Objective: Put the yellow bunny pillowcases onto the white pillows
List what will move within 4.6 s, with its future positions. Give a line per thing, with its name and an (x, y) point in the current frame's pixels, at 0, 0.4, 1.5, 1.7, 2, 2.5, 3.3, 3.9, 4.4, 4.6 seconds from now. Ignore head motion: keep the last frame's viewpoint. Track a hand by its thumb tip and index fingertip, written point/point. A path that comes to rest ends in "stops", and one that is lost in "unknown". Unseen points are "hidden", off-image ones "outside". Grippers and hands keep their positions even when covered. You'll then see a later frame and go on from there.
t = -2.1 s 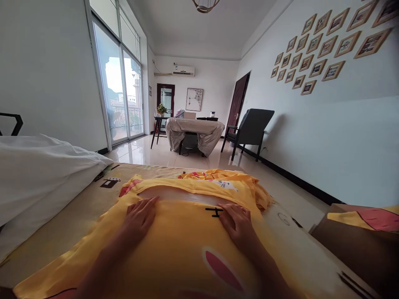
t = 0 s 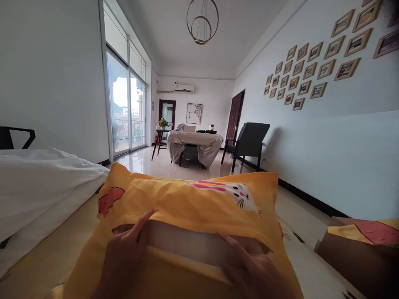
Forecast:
yellow bunny pillowcase: (187, 228) (186, 229) (185, 235) (184, 236) (185, 240) (187, 245) (186, 243) (189, 233) stops
white pillow: (187, 245) (186, 241) hidden hidden (190, 238) (188, 236) (186, 226) hidden hidden hidden
left hand: (142, 225)/(150, 212) (137, 229)/(145, 222) unknown
right hand: (228, 264)/(218, 233) (230, 238)/(225, 216) unknown

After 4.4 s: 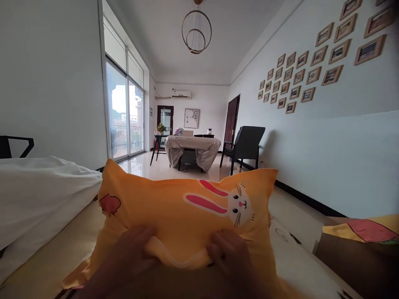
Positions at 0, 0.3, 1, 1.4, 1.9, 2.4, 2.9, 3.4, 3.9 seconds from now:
left hand: (153, 255)/(153, 243) (152, 249)/(153, 243) (153, 248)/(151, 245) (153, 248)/(150, 245) (154, 247)/(150, 245) (154, 247)/(152, 243) (156, 250)/(151, 244) (146, 246)/(146, 248) (149, 238)/(144, 251)
right hand: (213, 241)/(219, 254) (212, 240)/(218, 252) (212, 239)/(217, 251) (211, 238)/(217, 251) (212, 238)/(216, 250) (212, 237)/(217, 250) (211, 243)/(220, 252) (214, 249)/(221, 251) (226, 243)/(225, 251)

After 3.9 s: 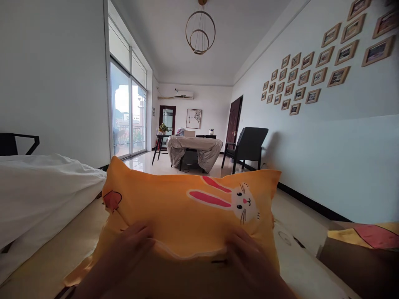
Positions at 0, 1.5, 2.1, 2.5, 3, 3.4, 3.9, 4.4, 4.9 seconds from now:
yellow bunny pillowcase: (188, 233) (188, 233) (188, 233) (190, 232) (182, 234) (172, 244) (176, 254) stops
left hand: (152, 238)/(147, 250) (145, 249)/(153, 242) (141, 240)/(144, 244) (143, 225)/(144, 230) (134, 236)/(136, 237) unknown
right hand: (229, 244)/(228, 252) (237, 236)/(236, 246) (227, 255)/(225, 245) (235, 252)/(229, 259) (229, 231)/(221, 230) (249, 262)/(240, 254) (217, 232)/(214, 239) stops

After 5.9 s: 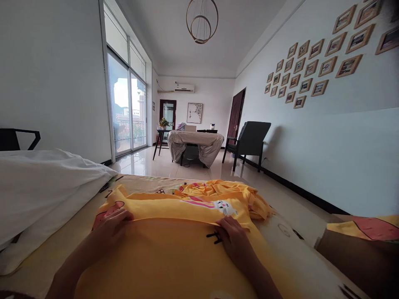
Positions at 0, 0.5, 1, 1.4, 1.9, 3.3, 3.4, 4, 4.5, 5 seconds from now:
left hand: (128, 221)/(130, 226) (129, 222)/(131, 226) (128, 216)/(125, 223) (130, 217)/(125, 224) (128, 214)/(127, 219) (140, 216)/(138, 224) (139, 215)/(141, 218) (156, 228)/(162, 227) (156, 228)/(161, 230) (162, 237)/(168, 238)
right hand: (217, 225)/(214, 230) (217, 224)/(215, 230) (230, 218)/(227, 220) (234, 216)/(233, 219) (238, 219)/(235, 218) (227, 219)/(231, 224) (228, 219)/(229, 219) (218, 229)/(211, 224) (218, 227)/(214, 221) (217, 230)/(212, 228)

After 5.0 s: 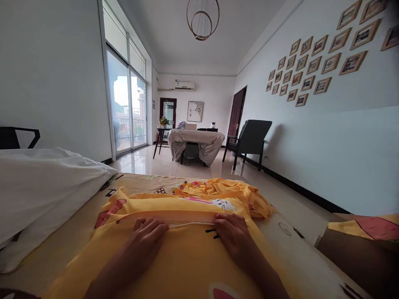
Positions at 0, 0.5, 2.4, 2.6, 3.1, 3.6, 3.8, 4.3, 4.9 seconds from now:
yellow bunny pillowcase: (181, 245) (181, 246) (166, 278) (157, 282) outside (163, 274) (152, 259) (161, 234) (152, 246)
white pillow: (188, 224) hidden hidden hidden hidden hidden hidden (155, 254) (134, 253)
left hand: (162, 236)/(169, 237) (155, 234)/(159, 238) (97, 184)/(107, 182) (81, 174)/(93, 172) (81, 230)/(95, 224) unknown
right hand: (218, 229)/(213, 227) (215, 230)/(213, 231) (264, 208)/(256, 198) (267, 204)/(258, 193) (239, 246)/(221, 227) (231, 251)/(224, 245) (222, 242)/(218, 237) (248, 236)/(234, 225) (240, 228)/(232, 221)

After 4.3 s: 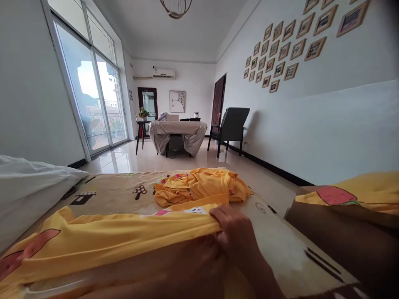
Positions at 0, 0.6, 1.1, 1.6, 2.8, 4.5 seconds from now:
yellow bunny pillowcase: (125, 245) (117, 259) (119, 251) (119, 254) (122, 256) (123, 255)
white pillow: (115, 272) (86, 278) (91, 276) hidden hidden (94, 278)
left hand: (225, 276)/(230, 249) (214, 246)/(217, 241) (213, 247)/(210, 238) unknown
right hand: (223, 227)/(210, 218) (217, 219)/(210, 212) (212, 217)/(206, 208) (214, 223)/(202, 207) (217, 215)/(210, 210) (212, 224)/(203, 206)

